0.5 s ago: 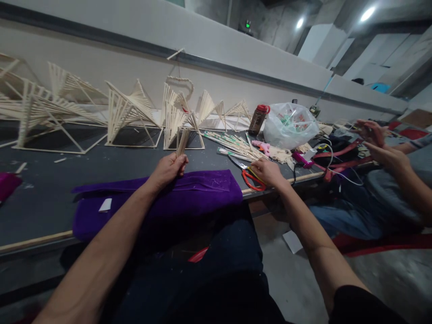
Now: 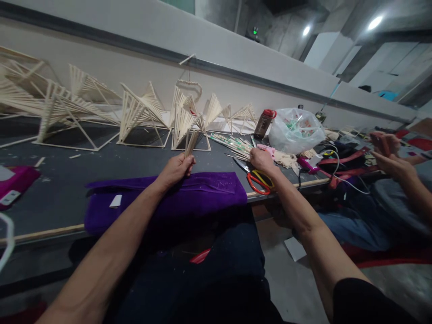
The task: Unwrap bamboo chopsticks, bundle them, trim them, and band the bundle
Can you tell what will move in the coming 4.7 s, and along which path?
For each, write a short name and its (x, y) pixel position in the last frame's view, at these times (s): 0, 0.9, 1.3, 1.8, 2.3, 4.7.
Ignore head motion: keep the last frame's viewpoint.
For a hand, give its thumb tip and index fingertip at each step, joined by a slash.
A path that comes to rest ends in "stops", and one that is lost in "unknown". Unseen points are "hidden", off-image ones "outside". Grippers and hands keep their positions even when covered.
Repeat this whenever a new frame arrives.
bundle of bare bamboo chopsticks: (190, 148) (189, 149) (189, 149) (189, 149) (190, 148) (200, 127)
bunch of chopsticks in green-printed wrappers: (236, 146) (236, 146) (246, 149) (246, 149) (246, 148) (214, 124)
left hand: (194, 157)/(193, 163) (194, 157)/(193, 164) (194, 157)/(194, 164) (194, 158)/(193, 164) (194, 158)/(193, 164) (216, 142)/(210, 134)
right hand: (253, 155)/(252, 154) (238, 143)/(238, 139) (255, 147)/(257, 145) unknown

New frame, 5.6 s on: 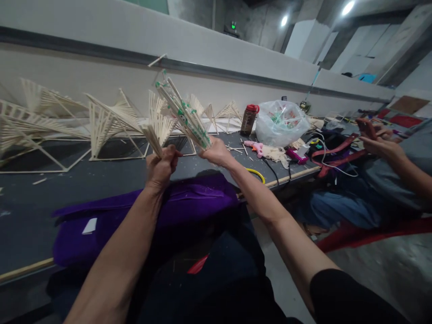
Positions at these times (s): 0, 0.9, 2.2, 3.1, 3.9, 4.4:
bundle of bare bamboo chopsticks: (155, 146) hidden (165, 155) (168, 156) stops
bunch of chopsticks in green-printed wrappers: (186, 115) (177, 174) stops
small bunch of loose bamboo sticks: (236, 149) (224, 149) hidden (232, 145) (219, 145) (233, 150)
right hand: (202, 153)/(201, 147) (223, 151)/(221, 151) unknown

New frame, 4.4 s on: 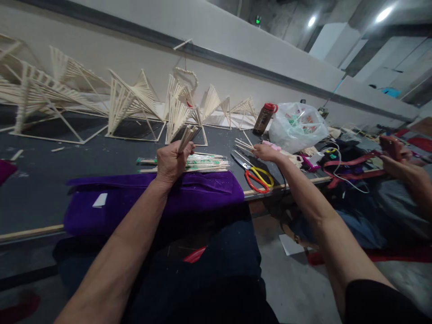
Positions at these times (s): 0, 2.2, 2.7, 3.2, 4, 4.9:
bundle of bare bamboo chopsticks: (185, 142) hidden (173, 137) (183, 133) (208, 138) (236, 127)
small bunch of loose bamboo sticks: (245, 147) (191, 150) (196, 145) hidden hidden hidden
right hand: (252, 152)/(254, 156) (196, 170)/(197, 154) (191, 153)/(189, 136) (161, 127)/(172, 143) (222, 107)/(204, 134) (261, 81)/(249, 109)

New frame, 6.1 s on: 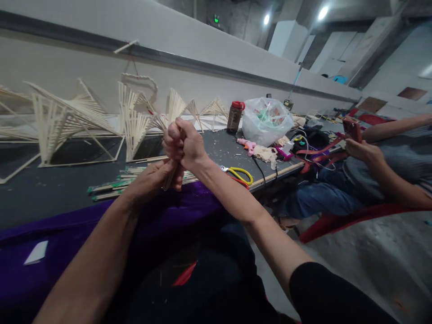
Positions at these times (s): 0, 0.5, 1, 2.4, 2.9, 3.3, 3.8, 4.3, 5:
bundle of bare bamboo chopsticks: (173, 167) (180, 168) (175, 155) (150, 143) (144, 151) (138, 152) (116, 157) (159, 177) (167, 148)
left hand: (178, 160)/(180, 178) (186, 167)/(187, 180) (179, 163)/(178, 174) (157, 148)/(173, 150) (145, 147)/(153, 155) (133, 144)/(145, 153) (127, 151)/(144, 165) (167, 169)/(168, 179) (178, 151)/(177, 158)
right hand: (175, 119)/(180, 135) (176, 123)/(184, 140) (181, 119)/(165, 131) (163, 177)/(173, 192) (173, 185)/(170, 196) (171, 184)/(172, 190) (171, 193)/(172, 199) (201, 194)/(198, 196) (247, 166)/(242, 165)

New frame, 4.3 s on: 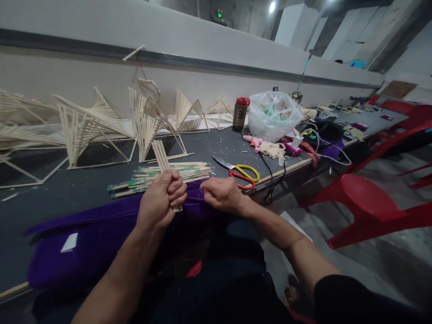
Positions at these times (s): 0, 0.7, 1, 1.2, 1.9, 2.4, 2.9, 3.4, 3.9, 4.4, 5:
bundle of bare bamboo chopsticks: (167, 176) (173, 148) (183, 145) (183, 146) (179, 150) (188, 151) (187, 152) (182, 147) (159, 142) (161, 143) (165, 146)
clear and green plastic wrapper strip: hidden hidden hidden hidden hidden (272, 106) (267, 105) (203, 119) (167, 141) (164, 148) (167, 153)
left hand: (173, 168)/(175, 178) (183, 150)/(183, 157) (191, 149)/(190, 154) (190, 150)/(189, 158) (188, 150)/(188, 160) (193, 154)/(193, 166) (191, 154)/(191, 168) (185, 150)/(188, 161) (163, 146)/(167, 156) (162, 147)/(168, 146) (167, 149)/(176, 146)
right hand: (207, 191)/(205, 193) (253, 163)/(248, 162) (251, 161)/(247, 162) (250, 161)/(247, 164) (248, 162)/(245, 166) (275, 109)/(272, 114) (269, 99)/(270, 102) (201, 117)/(202, 115) (163, 137)/(173, 145) (163, 146)/(169, 152) (167, 148)/(171, 155)

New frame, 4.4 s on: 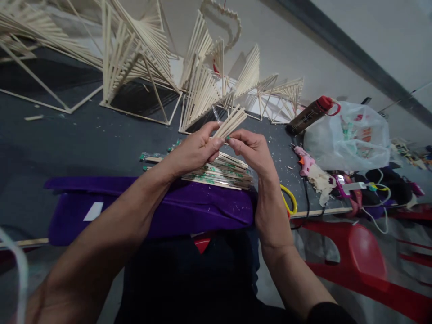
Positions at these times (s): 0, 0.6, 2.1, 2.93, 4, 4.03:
bundle of bare bamboo chopsticks: (224, 131) (228, 139) (223, 155) (219, 131) (222, 147) (222, 147)
clear and green plastic wrapper strip: (226, 140) (227, 149) (226, 153) (218, 133) (222, 147) (222, 147)
left hand: (227, 141)/(228, 136) (233, 149)/(237, 141) (229, 158)/(223, 164) (218, 136)/(214, 150) (223, 151)/(223, 152) (223, 151)/(223, 152)
right hand: (229, 142)/(228, 147) (232, 146)/(229, 151) (230, 150)/(239, 153) (221, 142)/(215, 142) (227, 149)/(220, 145) (228, 149)/(221, 145)

